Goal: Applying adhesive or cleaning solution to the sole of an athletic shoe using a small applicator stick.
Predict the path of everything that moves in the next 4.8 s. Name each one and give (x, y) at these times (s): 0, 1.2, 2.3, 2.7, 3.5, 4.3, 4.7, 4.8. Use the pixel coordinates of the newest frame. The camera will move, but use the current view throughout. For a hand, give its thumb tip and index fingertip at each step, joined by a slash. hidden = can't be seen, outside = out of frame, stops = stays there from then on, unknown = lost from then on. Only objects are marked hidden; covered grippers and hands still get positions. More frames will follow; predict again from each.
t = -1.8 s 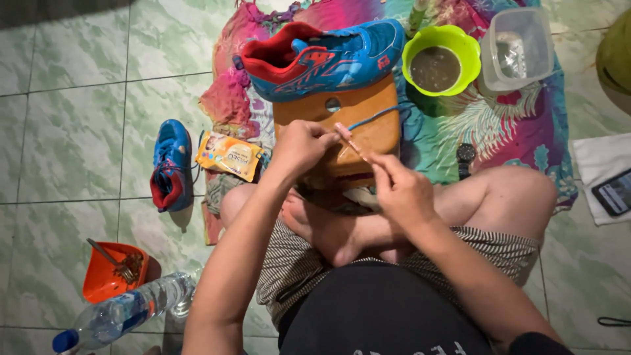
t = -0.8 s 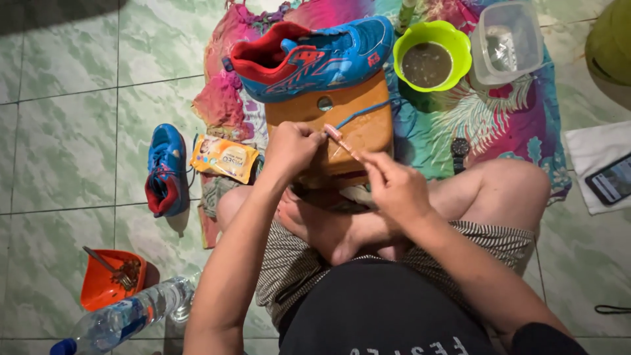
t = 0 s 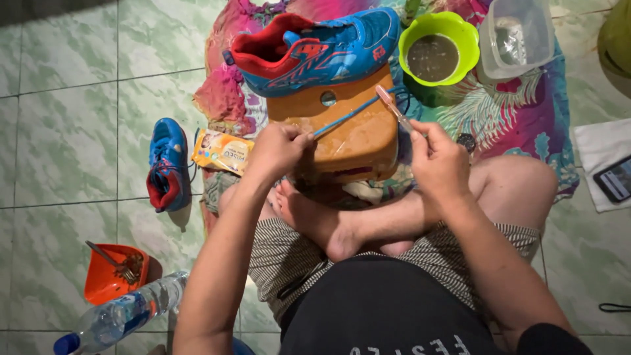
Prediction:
pink toothbrush: (399, 115) (452, 80) (397, 118) (389, 117) (384, 122) (392, 118) (391, 114) (358, 137)
blue shoelace: (355, 112) (366, 107) (360, 111) (358, 109) (355, 108) (356, 108) (357, 110) (365, 103)
left hand: (313, 137)/(311, 142) (309, 136)/(303, 148) (328, 131)/(322, 142) (327, 131)/(322, 142) (312, 136)/(310, 141) (316, 140)/(314, 141) (314, 145)/(311, 147) (319, 143)/(316, 146)
right hand: (414, 135)/(406, 126) (458, 85)/(459, 83) (410, 143)/(407, 136) (401, 144)/(398, 139) (394, 144)/(390, 139) (405, 142)/(401, 137) (403, 140)/(399, 136) (378, 156)/(373, 153)

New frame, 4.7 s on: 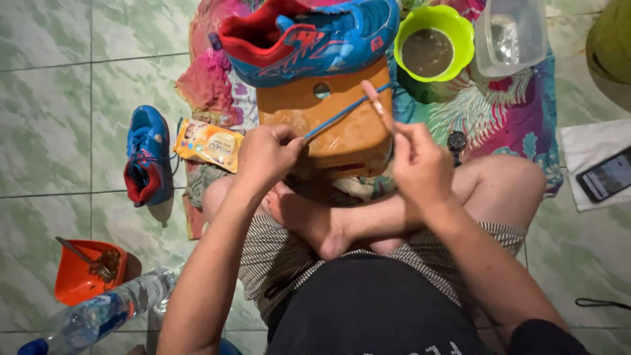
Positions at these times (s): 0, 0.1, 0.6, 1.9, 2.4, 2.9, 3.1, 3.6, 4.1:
pink toothbrush: (384, 113) (350, 137) (337, 151) (435, 81) (445, 78) (385, 118) (364, 129) (353, 140) (353, 134)
blue shoelace: (349, 108) (358, 101) (356, 101) (348, 92) (362, 98) (355, 102) (362, 101) (360, 103) (359, 95)
left hand: (304, 143)/(301, 145) (310, 141)/(306, 144) (310, 140)/(307, 141) (296, 138)/(297, 136) (319, 117)/(315, 117) (322, 123)/(320, 121) (319, 128)/(317, 127) (317, 134)/(314, 135) (313, 131)/(311, 131)
right hand: (395, 140)/(391, 137) (369, 156)/(364, 153) (359, 165)/(353, 160) (440, 88)/(441, 84) (457, 86)/(454, 81) (404, 141)/(396, 132) (390, 148)/(382, 140) (375, 155)/(369, 148) (378, 153)/(370, 148)

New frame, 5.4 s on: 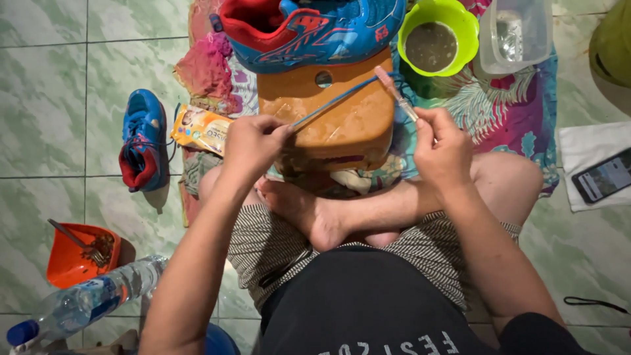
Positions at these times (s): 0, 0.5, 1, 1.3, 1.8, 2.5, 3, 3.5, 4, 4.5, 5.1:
pink toothbrush: (403, 103) (381, 109) (354, 127) (398, 104) (353, 127) (394, 100) (397, 107) (372, 124) (396, 112) (462, 72) (447, 73)
blue shoelace: (345, 96) (352, 92) (363, 87) (350, 98) (364, 89) (357, 93) (353, 95) (356, 92) (347, 101) (348, 94) (369, 95)
left hand: (294, 129)/(292, 128) (313, 120)/(312, 121) (319, 119)/(318, 118) (306, 121)/(303, 122) (320, 116)/(319, 117) (314, 118)/(310, 122) (304, 122)/(302, 120) (295, 130)/(295, 125) (277, 132)/(282, 127) (277, 137)/(278, 137) (325, 109)/(317, 109)
right hand: (423, 122)/(415, 113) (398, 136)/(390, 130) (380, 145)/(373, 139) (416, 123)/(408, 117) (379, 143)/(372, 136) (407, 128)/(400, 122) (419, 126)/(410, 116) (394, 139)/(386, 130) (416, 130)/(407, 121) (466, 78)/(467, 73) (459, 79)/(455, 73)

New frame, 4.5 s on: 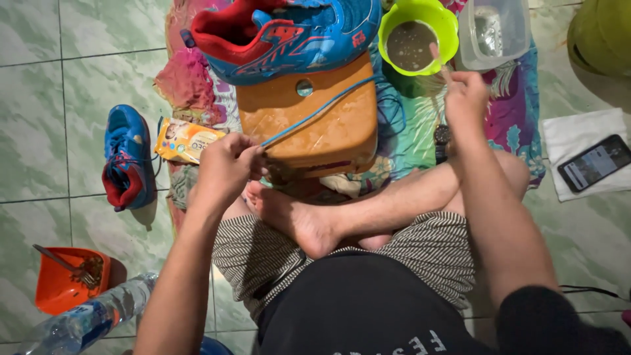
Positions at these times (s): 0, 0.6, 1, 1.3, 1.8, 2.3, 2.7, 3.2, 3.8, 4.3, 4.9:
pink toothbrush: (445, 72) (430, 73) (347, 137) (362, 125) (347, 135) (380, 107) (372, 111) (379, 109) (365, 129) (334, 140) (326, 145)
blue shoelace: (331, 103) (352, 102) (352, 98) (349, 96) (347, 97) (339, 101) (335, 104) (329, 107) (333, 111) (339, 105) (339, 105)
left hand: (263, 150)/(264, 149) (309, 119)/(301, 119) (308, 121)/(307, 116) (309, 122)/(306, 117) (306, 123)/(302, 124) (301, 136)/(296, 138) (294, 140)/(287, 145) (271, 152)/(266, 154) (284, 142)/(281, 140) (282, 146)/(280, 145) (282, 150)/(280, 149)
right hand: (449, 78)/(449, 73) (442, 78)/(439, 73) (376, 156)/(368, 144) (377, 150)/(369, 141) (371, 149)/(365, 145) (392, 130)/(388, 126) (390, 131)/(384, 126) (402, 129)/(398, 122) (376, 148)/(370, 143) (354, 162)/(350, 157) (352, 160)/(348, 156)

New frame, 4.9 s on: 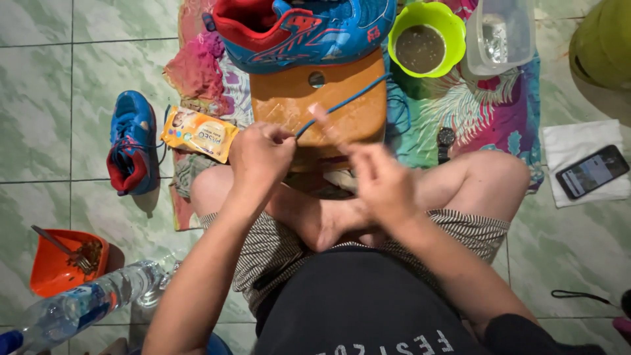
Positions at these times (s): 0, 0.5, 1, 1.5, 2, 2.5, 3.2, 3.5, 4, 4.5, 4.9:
pink toothbrush: (336, 137) (328, 145) (381, 110) (333, 133) (356, 118) (314, 145) (430, 72) (428, 75) (397, 98) (346, 133) (337, 132)
left hand: (291, 141)/(289, 140) (295, 132)/(294, 130) (279, 141)/(278, 137) (289, 138)/(288, 135) (294, 133)/(290, 133) (285, 140)/(281, 137) (302, 121)/(299, 118) (311, 114)/(308, 114) (314, 110)/(307, 112) (315, 116)/(307, 115) (304, 126)/(296, 129)
right hand: (361, 153)/(357, 148) (353, 157)/(349, 153) (398, 128)/(395, 122) (354, 151)/(354, 148) (368, 142)/(367, 139) (342, 157)/(340, 156) (432, 78)/(434, 74) (441, 80)/(439, 77) (417, 129)/(409, 110) (368, 150)/(354, 133) (363, 149)/(352, 134)

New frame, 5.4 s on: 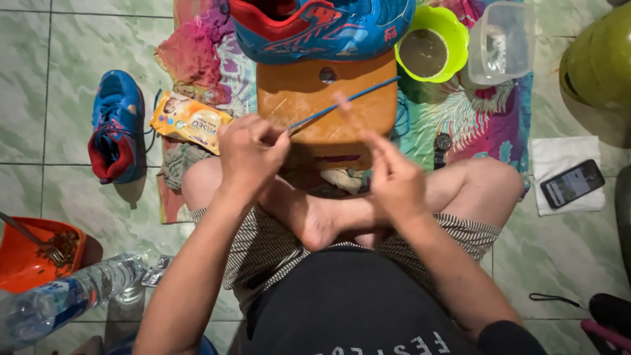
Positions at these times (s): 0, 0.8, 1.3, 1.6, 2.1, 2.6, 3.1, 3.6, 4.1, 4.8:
pink toothbrush: (359, 124) (386, 116) (383, 125) (345, 141) (354, 132) (359, 126) (360, 125) (400, 112) (403, 110) (445, 91)
blue shoelace: (355, 96) (344, 106) (353, 102) (361, 100) (366, 98) (367, 98) (359, 96) (354, 98) (352, 99) (367, 89)
left hand: (286, 136)/(279, 138) (288, 136)/(275, 110) (309, 125)/(301, 126) (307, 124)/(301, 128) (320, 122)/(311, 115) (320, 119)/(313, 110) (293, 125)/(287, 133) (304, 123)/(297, 120) (303, 123)/(297, 121) (326, 115)/(309, 109)
right hand: (379, 151)/(371, 133) (402, 143)/(395, 124) (398, 150)/(389, 133) (370, 157)/(362, 141) (375, 154)/(367, 136) (383, 151)/(374, 134) (382, 150)/(374, 135) (415, 139)/(406, 122) (414, 136)/(406, 120) (450, 94)/(452, 89)

